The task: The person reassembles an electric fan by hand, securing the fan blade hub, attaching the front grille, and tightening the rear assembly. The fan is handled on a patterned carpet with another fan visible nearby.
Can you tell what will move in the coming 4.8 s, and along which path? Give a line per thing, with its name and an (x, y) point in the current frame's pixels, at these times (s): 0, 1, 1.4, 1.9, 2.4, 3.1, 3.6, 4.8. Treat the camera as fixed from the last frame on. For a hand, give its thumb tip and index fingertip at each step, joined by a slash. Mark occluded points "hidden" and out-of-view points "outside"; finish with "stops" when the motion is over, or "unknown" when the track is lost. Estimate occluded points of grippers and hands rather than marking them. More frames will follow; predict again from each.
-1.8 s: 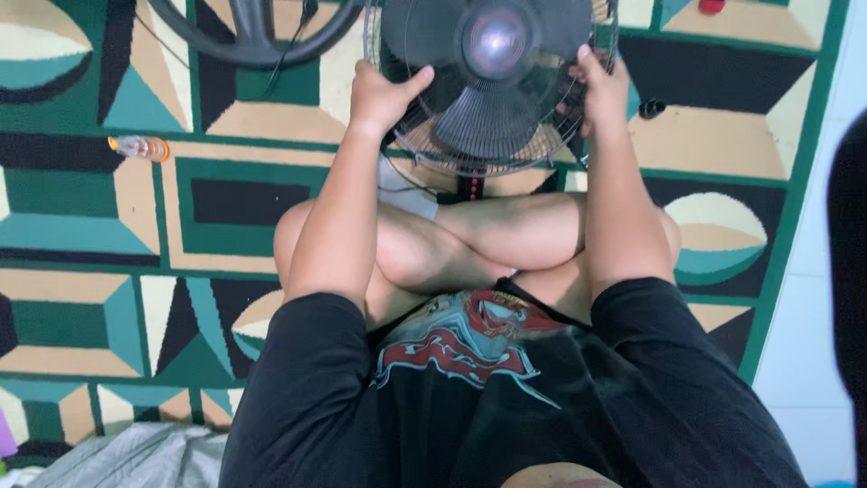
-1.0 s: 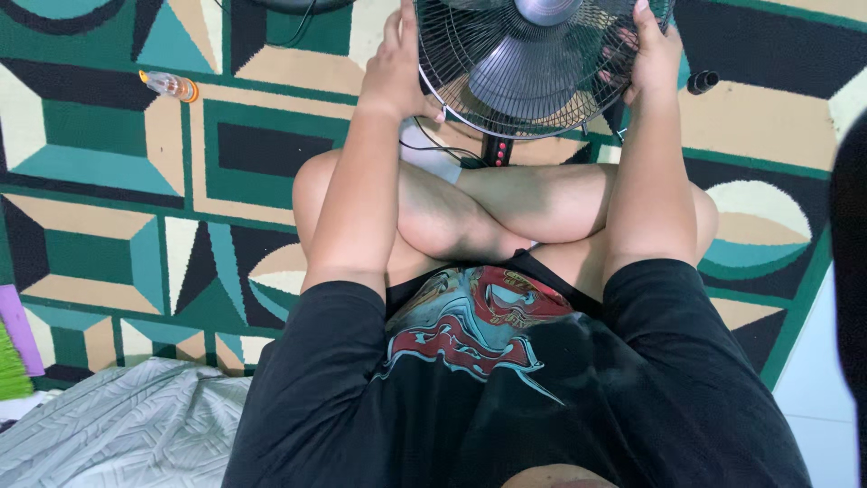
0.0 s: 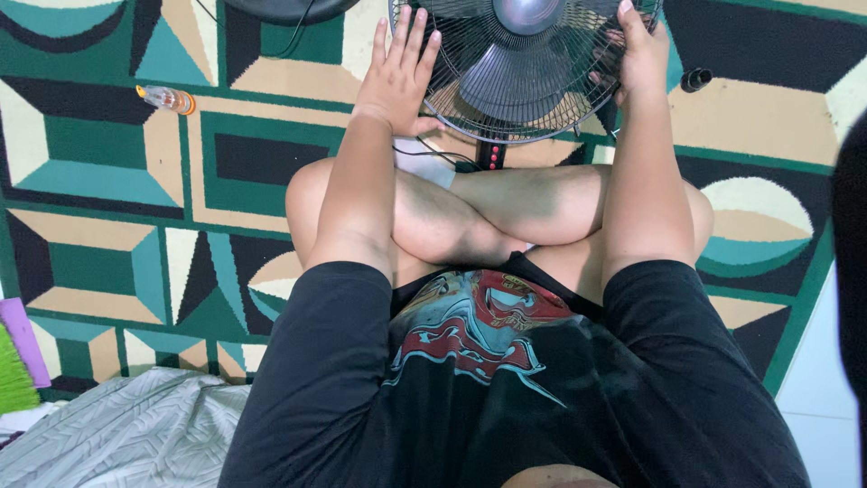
black electric fan head with wire grille: (523, 43) outside (516, 5) (517, 4) (511, 9) (513, 7) (512, 11) (507, 12)
left hand: (443, 127)/(435, 28) outside outside outside (584, 100)/(555, 5) (570, 124)/(562, 42) (576, 97)/(571, 41) (573, 108)/(565, 46)
right hand: (629, 3)/(623, 15) outside/(621, 2) outside/(621, 7) outside outside outside/(612, 2) outside/(604, 6) outside

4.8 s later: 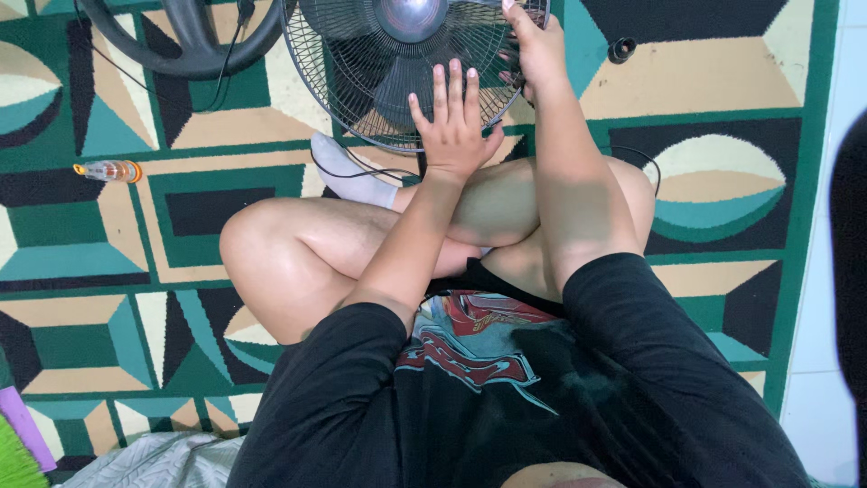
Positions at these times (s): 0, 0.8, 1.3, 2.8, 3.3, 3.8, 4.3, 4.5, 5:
black electric fan head with wire grille: (410, 46) (416, 37) (417, 31) (422, 41) (433, 48) (438, 47) (437, 46) (434, 47) (441, 25)
left hand: (497, 122)/(469, 68) (374, 39)/(320, 13) (271, 0)/outside (303, 57)/(303, 81) (367, 78)/(357, 103) (373, 70)/(361, 96) (371, 74)/(361, 96) (370, 76)/(360, 94) (362, 73)/(346, 90)
right hand: (511, 5)/(507, 11) (515, 0)/(513, 7) outside (516, 43)/(540, 28) (513, 46)/(522, 49) (523, 58)/(542, 93) (521, 57)/(515, 107) (518, 57)/(512, 105) (537, 50)/(550, 69)

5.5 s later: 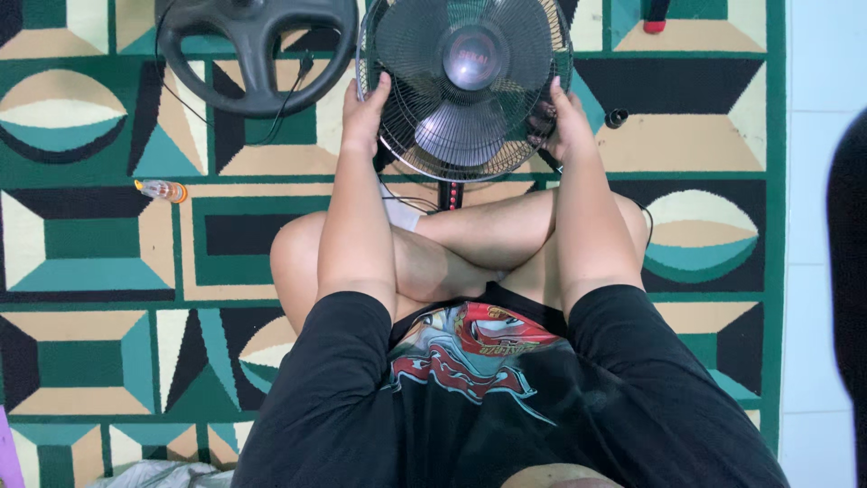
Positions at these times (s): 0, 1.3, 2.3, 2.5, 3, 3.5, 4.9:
black electric fan head with wire grille: (466, 73) (486, 77) (496, 68) (498, 70) (497, 62) (495, 47) (485, 67)
left hand: (387, 78)/(371, 82) (399, 114)/(346, 60) (406, 129)/(345, 55) (411, 142)/(353, 56) (365, 88)/(325, 30) (370, 58)/(338, 24) (414, 110)/(358, 21)
right hand: (558, 80)/(550, 89) (577, 109)/(614, 62) (589, 124)/(627, 57) (586, 131)/(622, 61) (638, 99)/(671, 33) (615, 78)/(664, 16) unknown

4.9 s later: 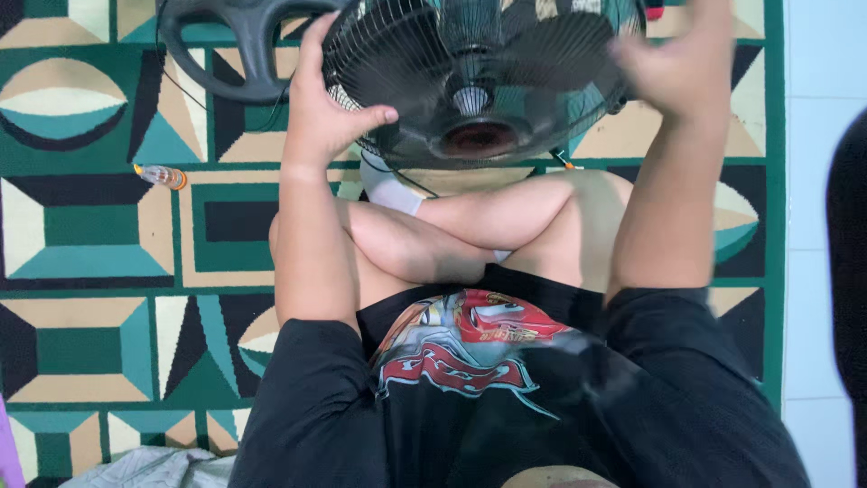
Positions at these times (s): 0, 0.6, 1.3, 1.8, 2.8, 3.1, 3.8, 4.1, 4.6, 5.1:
left hand: (397, 115)/(334, 14) (389, 88)/(317, 6) (378, 94)/(320, 25) (380, 84)/(322, 18) (376, 107)/(342, 59) (379, 108)/(351, 64) (361, 107)/(320, 51) (369, 108)/(321, 50) stops

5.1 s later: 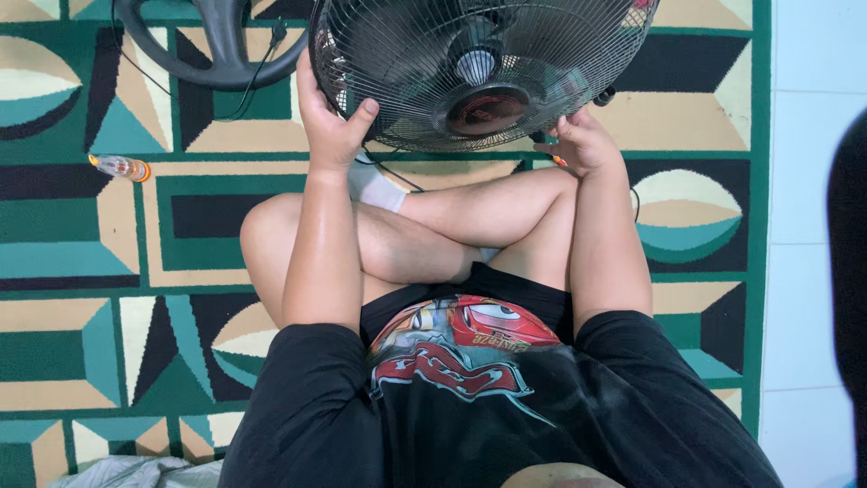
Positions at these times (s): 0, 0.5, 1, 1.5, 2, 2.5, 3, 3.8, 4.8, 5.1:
black electric fan head with wire grille: (481, 62) (481, 61) (473, 61) (472, 60) (481, 59) (472, 59) (463, 72) (449, 70) (483, 72) (478, 47)
left hand: (376, 103)/(320, 38) (373, 108)/(341, 59) (366, 105)/(324, 52) (366, 109)/(342, 62) (373, 107)/(357, 72) (357, 82)/(353, 70) (363, 58)/(370, 62) (352, 55)/(367, 63) (413, 66)/(394, 46) (387, 56)/(363, 55)
right hand: (557, 115)/(554, 86) (587, 115)/(590, 72) (564, 110)/(569, 77) (580, 105)/(586, 68) (581, 112)/(581, 70) (586, 82)/(580, 61) (575, 48)/(562, 43) (574, 66)/(544, 62) (446, 134)/(459, 125) (442, 124)/(456, 97)

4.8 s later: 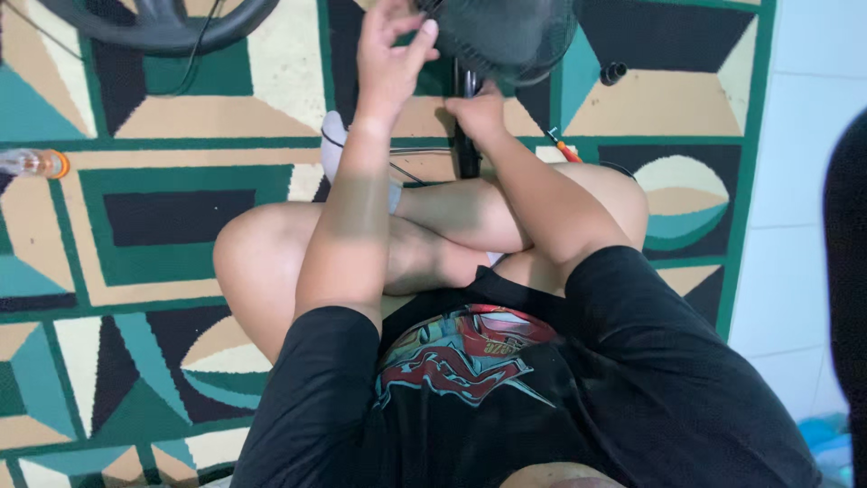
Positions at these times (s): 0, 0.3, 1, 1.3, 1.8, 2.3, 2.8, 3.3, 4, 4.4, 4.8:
black electric fan head with wire grille: (499, 38) (494, 7) (478, 4) (448, 4) (469, 8) (479, 14) (409, 21) (412, 27) (414, 24) (418, 24) (449, 29)
left hand: (428, 30)/(401, 2) (394, 14)/(359, 8) (423, 62)/outside (422, 28)/outside (404, 50)/outside (435, 69)/outside (449, 45)/outside (467, 47)/outside outside (345, 16)/(342, 21) (362, 171)/(358, 129)
right hand: (448, 104)/(461, 93) (451, 95)/(464, 64) (461, 166)/(427, 113) (444, 157)/(419, 111) (463, 179)/(415, 136) (466, 173)/(418, 135) (402, 117)/(402, 83) (394, 110)/(406, 53) (405, 120)/(412, 87) (409, 116)/(417, 83) (429, 82)/(438, 54)

